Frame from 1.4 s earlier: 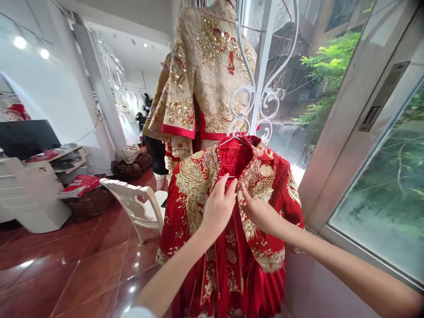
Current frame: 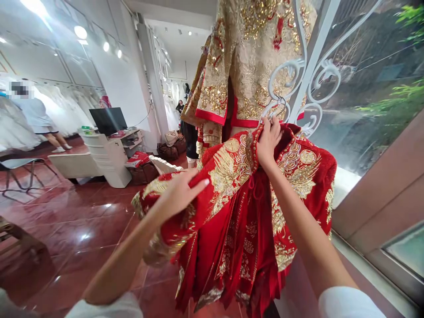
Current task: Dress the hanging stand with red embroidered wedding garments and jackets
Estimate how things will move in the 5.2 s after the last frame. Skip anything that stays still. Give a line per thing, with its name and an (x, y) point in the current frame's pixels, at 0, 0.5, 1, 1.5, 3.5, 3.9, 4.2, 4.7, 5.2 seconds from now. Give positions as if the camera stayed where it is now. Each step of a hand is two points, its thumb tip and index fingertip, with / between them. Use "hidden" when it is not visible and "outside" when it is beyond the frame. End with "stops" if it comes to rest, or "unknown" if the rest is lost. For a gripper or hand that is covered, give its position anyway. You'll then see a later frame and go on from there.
red jacket with gold embroidery: (238, 181) (257, 188) (253, 187) (256, 190) (258, 187) (257, 191) stops
left hand: (207, 181)/(197, 186) (198, 174)/(200, 175) (204, 166)/(203, 170) (241, 144)/(234, 139) (260, 218)/(259, 222) (254, 223)/(256, 221) (236, 260)/(232, 268) (228, 262)/(226, 259) (245, 273)/(242, 273)
right hand: (256, 133)/(263, 117) (265, 154)/(269, 165) (260, 170)/(260, 174) (326, 151)/(322, 156) (253, 206)/(255, 212) (252, 207)/(252, 212) (272, 254)/(278, 252) (275, 278)/(272, 272) (261, 278)/(263, 271)

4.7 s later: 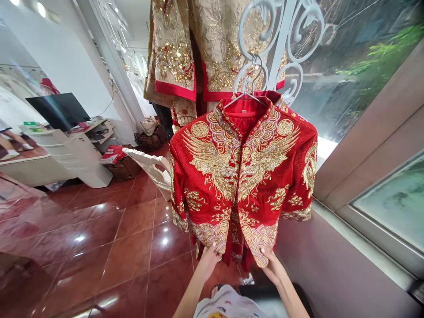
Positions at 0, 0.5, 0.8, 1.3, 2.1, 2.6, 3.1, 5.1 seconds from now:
red jacket with gold embroidery: (238, 177) (238, 175) (238, 172) (239, 168) (239, 166) (239, 167) (239, 167) (239, 171)
left hand: (217, 243)/(215, 241) (232, 251)/(229, 251) (230, 253)/(229, 252) (233, 249)/(230, 253) (235, 247)/(235, 254) (236, 245)/(236, 250) (237, 246)/(237, 248) unknown
right hand: (260, 249)/(257, 243) (247, 253)/(248, 246) (254, 251)/(259, 251) (250, 258)/(250, 247) (242, 250)/(245, 252) (242, 250)/(245, 250) (242, 245)/(246, 249) (236, 233)/(234, 239)

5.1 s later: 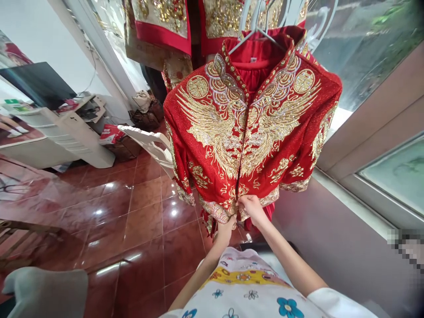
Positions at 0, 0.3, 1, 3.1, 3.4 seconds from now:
right hand: (240, 200)/(238, 206) (237, 219)/(241, 226) (237, 216)/(240, 222) (228, 208)/(227, 213) (230, 215)/(229, 220)

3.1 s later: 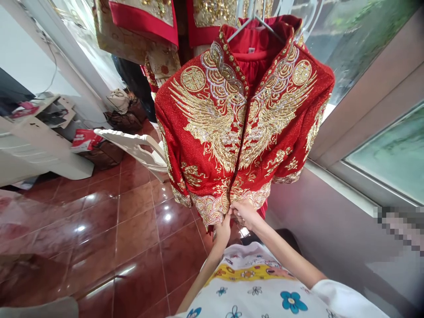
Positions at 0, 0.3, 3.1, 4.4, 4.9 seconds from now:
red jacket with gold embroidery: (240, 137) (241, 137) (232, 141) (234, 143) (238, 143)
right hand: (233, 207)/(233, 213) (236, 214)/(235, 220) (238, 211)/(240, 217) (248, 101)/(256, 98) (290, 129)/(293, 155)

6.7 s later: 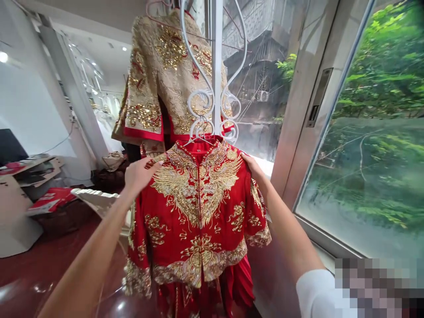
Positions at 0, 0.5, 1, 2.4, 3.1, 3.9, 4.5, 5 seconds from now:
red jacket with gold embroidery: (197, 215) (201, 208) (200, 210) (221, 202) hidden hidden outside hidden
left hand: (164, 163)/(158, 159) (159, 175)/(149, 163) (191, 168)/(196, 161) (106, 143)/(108, 132) unknown
right hand: (241, 151)/(235, 156) (244, 159)/(243, 161) (200, 170)/(197, 168) (222, 171)/(230, 153) unknown

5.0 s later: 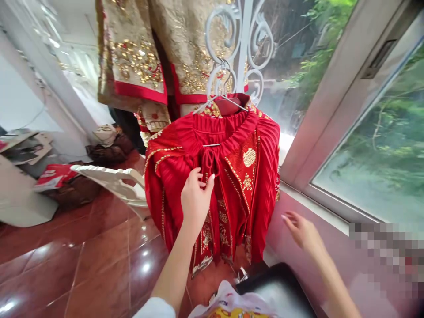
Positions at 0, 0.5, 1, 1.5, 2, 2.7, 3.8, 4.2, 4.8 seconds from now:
red pleated skirt: (215, 181) (216, 186) (218, 183) (220, 182) (222, 181) (223, 180) (222, 187) (216, 188) (218, 194)
left hand: (212, 177)/(204, 170) (202, 182)/(197, 197) (199, 257)/(193, 275) (198, 190)/(202, 182) (218, 169)/(218, 168) (227, 182)/(227, 176) (201, 175)/(201, 177) (184, 181)/(182, 178) (168, 159)/(154, 137)
right hand: (286, 218)/(285, 217) (227, 199)/(224, 202) (219, 185)/(213, 179) (224, 169)/(235, 155) (231, 173)/(234, 159) (221, 183)/(217, 178) (208, 205)/(215, 211) (224, 214)/(223, 217) (260, 133)/(263, 124)

